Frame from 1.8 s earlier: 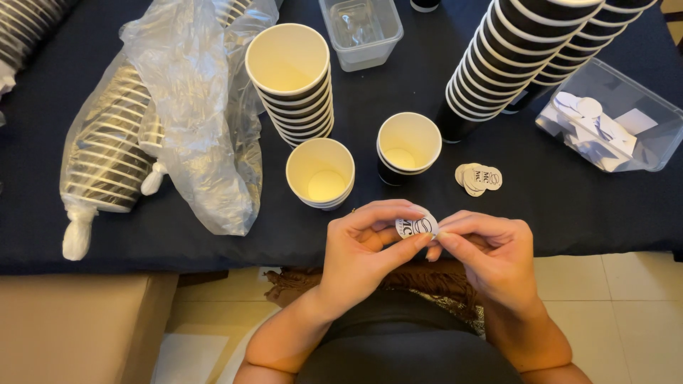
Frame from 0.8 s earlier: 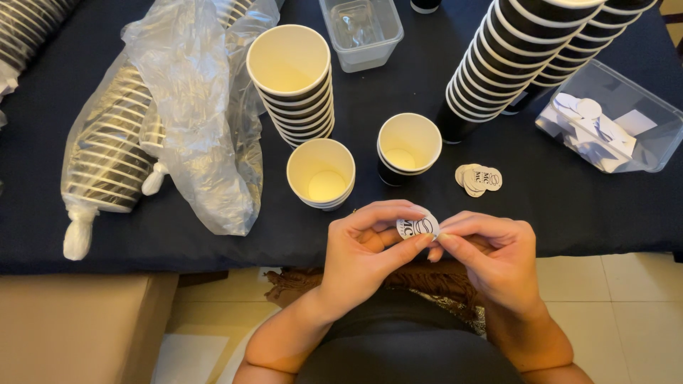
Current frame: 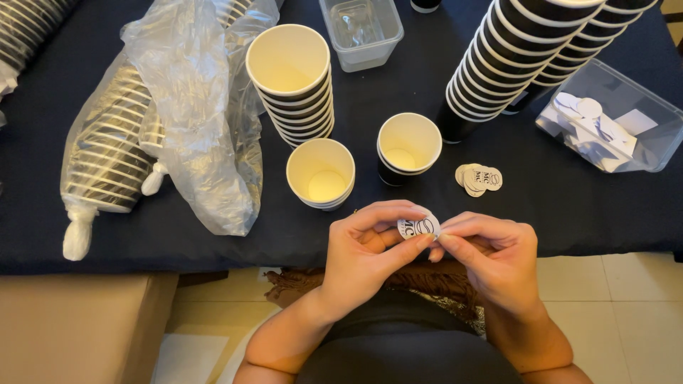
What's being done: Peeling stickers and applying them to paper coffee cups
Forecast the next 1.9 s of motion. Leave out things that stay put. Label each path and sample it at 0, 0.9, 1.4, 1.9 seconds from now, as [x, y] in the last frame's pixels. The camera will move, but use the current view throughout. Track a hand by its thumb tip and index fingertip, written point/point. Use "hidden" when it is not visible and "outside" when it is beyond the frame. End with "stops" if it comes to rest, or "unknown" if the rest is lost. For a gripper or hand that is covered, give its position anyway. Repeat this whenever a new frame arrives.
white oval logo sticker: [418, 226] [420, 224] [418, 222] [441, 226]
left hand: [433, 242]/[423, 215] [431, 238]/[426, 212] [429, 236]/[425, 210] [442, 236]/[442, 227]

